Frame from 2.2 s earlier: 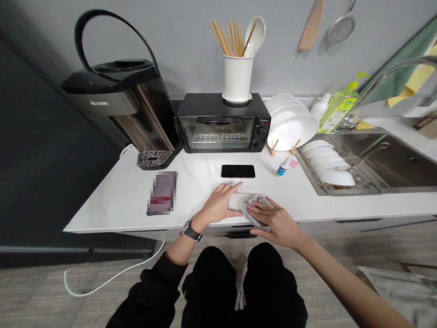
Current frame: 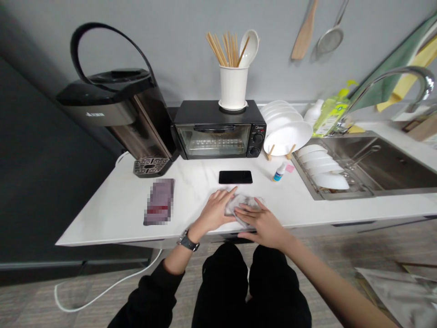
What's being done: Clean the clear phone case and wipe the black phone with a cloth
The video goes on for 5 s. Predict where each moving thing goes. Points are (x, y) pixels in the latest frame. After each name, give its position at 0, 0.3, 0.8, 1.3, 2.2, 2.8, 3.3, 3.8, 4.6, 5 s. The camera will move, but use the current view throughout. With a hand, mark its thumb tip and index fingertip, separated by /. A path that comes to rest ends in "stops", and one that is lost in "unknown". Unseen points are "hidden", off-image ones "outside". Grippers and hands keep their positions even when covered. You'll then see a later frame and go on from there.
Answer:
light grey cleaning cloth: (244, 209) (259, 207) (257, 211) (250, 212) (243, 209) (237, 205) (248, 209) (257, 209) (245, 207) (239, 206)
left hand: (239, 220)/(238, 188) (240, 221)/(236, 186) (241, 222)/(238, 188) (241, 222)/(238, 188) (232, 218)/(234, 187) stops
right hand: (240, 235)/(235, 213) (250, 225)/(245, 207) (248, 229)/(244, 209) (247, 230)/(242, 213) (239, 234)/(234, 211) (239, 224)/(232, 206) (248, 225)/(240, 207) (254, 225)/(245, 210) (247, 223)/(238, 205) (241, 225)/(234, 206)

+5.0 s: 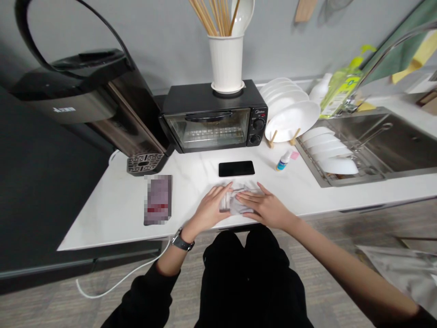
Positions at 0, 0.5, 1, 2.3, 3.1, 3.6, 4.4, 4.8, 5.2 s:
light grey cleaning cloth: (242, 199) (260, 199) (251, 206) (245, 200) (230, 214) (248, 201) (249, 204) (237, 210) (232, 210)
left hand: (235, 211)/(235, 181) (236, 213)/(234, 181) (235, 207)/(235, 210) (227, 209)/(235, 211) (230, 210)/(234, 214) (233, 207)/(236, 214) (232, 207)/(235, 213) (232, 207)/(235, 214) (230, 206)/(231, 216)
right hand: (246, 218)/(237, 199) (257, 213)/(248, 198) (253, 210)/(244, 202) (239, 217)/(242, 187) (228, 230)/(234, 195) (238, 219)/(246, 192) (234, 214)/(244, 189) (231, 223)/(238, 194) (231, 224)/(234, 197)

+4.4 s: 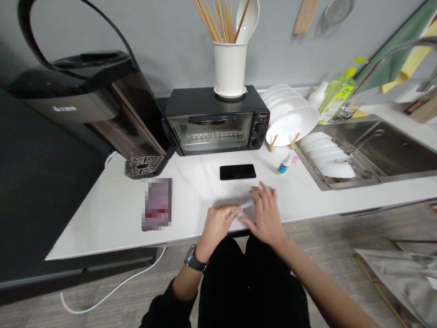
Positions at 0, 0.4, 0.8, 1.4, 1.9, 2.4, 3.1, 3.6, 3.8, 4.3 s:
light grey cleaning cloth: (253, 208) (240, 214) (235, 213) (237, 215) (256, 198) (235, 217) (236, 219) (256, 201) (240, 214) (259, 198)
left hand: (234, 211)/(238, 218) (234, 210)/(237, 218) (232, 210)/(234, 221) (233, 211)/(236, 220) (233, 212)/(240, 217) (232, 211)/(236, 220) (230, 212)/(236, 220) (233, 210)/(241, 214) (232, 211)/(238, 218) (238, 210)/(243, 210)
right hand: (237, 218)/(247, 192) (235, 228)/(241, 198) (235, 228)/(236, 200) (232, 231)/(238, 198) (238, 217)/(247, 193) (235, 227)/(237, 199) (233, 226)/(236, 200) (240, 214)/(249, 189) (235, 224)/(238, 197) (246, 208)/(254, 187)

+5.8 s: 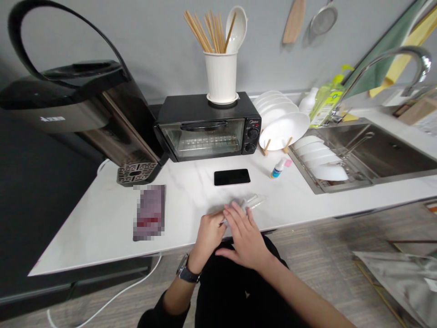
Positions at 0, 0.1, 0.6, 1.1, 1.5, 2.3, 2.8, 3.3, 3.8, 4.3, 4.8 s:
clear phone case: (242, 210) (242, 210) (237, 211) (236, 214) (237, 211) (236, 212) (236, 213) (236, 214) (236, 218) (239, 210) (233, 217)
light grey cleaning cloth: (233, 219) (239, 215) (241, 207) (245, 207) (256, 202) (247, 213) (246, 204) (242, 206) (231, 217) (249, 209) (227, 217)
right hand: (229, 237)/(233, 204) (231, 230)/(237, 200) (230, 230)/(236, 199) (233, 229)/(239, 199) (237, 223)/(249, 193) (232, 234)/(239, 203) (228, 233)/(232, 202) (224, 234)/(230, 205) (223, 237)/(223, 204) (249, 202)/(247, 182) (223, 241)/(223, 208)

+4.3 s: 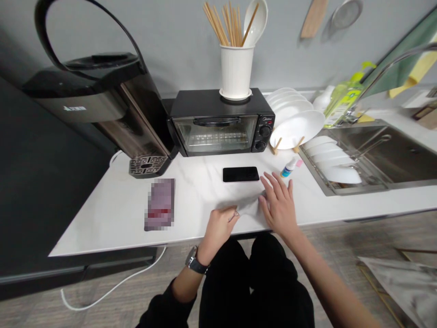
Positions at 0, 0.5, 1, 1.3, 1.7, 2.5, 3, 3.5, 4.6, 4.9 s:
light grey cleaning cloth: (258, 206) (235, 213) (261, 198) (260, 200) (256, 200) (240, 217) (255, 201) (256, 202) (243, 207) (244, 206)
left hand: (238, 213)/(236, 224) (234, 213)/(237, 223) (238, 213)/(245, 214) (239, 213)/(243, 216) (238, 213)/(243, 216) (233, 212)/(237, 222) (237, 212)/(242, 217) (235, 213)/(241, 219) stops
right hand: (258, 199)/(256, 179) (231, 236)/(232, 204) (240, 220)/(249, 192) (241, 223)/(250, 192) (241, 226)/(249, 194) (235, 232)/(237, 201) (241, 226)/(248, 193) (242, 221)/(247, 192) (233, 235)/(235, 200) (235, 229)/(240, 197)

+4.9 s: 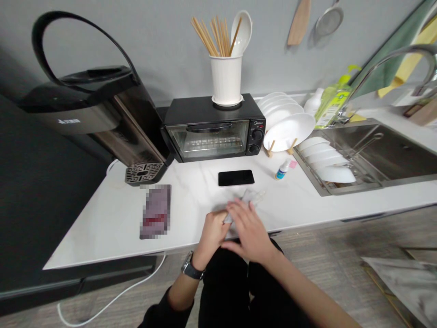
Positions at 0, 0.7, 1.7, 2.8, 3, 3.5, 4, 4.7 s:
clear phone case: (244, 208) (242, 213) (247, 198) (249, 206) (246, 215) (247, 210) stops
light grey cleaning cloth: (240, 211) (235, 221) (259, 195) (253, 206) (248, 218) (251, 205) (251, 203) (254, 203)
left hand: (230, 217)/(235, 224) (232, 220)/(235, 228) (244, 210)/(243, 204) (241, 215)/(249, 205) (243, 217)/(249, 213) (239, 216)/(245, 213) (240, 217)/(245, 219) (240, 217)/(245, 220)
right hand: (231, 235)/(235, 202) (231, 238)/(232, 206) (265, 197)/(255, 200) (251, 218)/(244, 198) (242, 231)/(238, 203) (243, 226)/(249, 191) (238, 232)/(241, 195) (239, 231)/(241, 194)

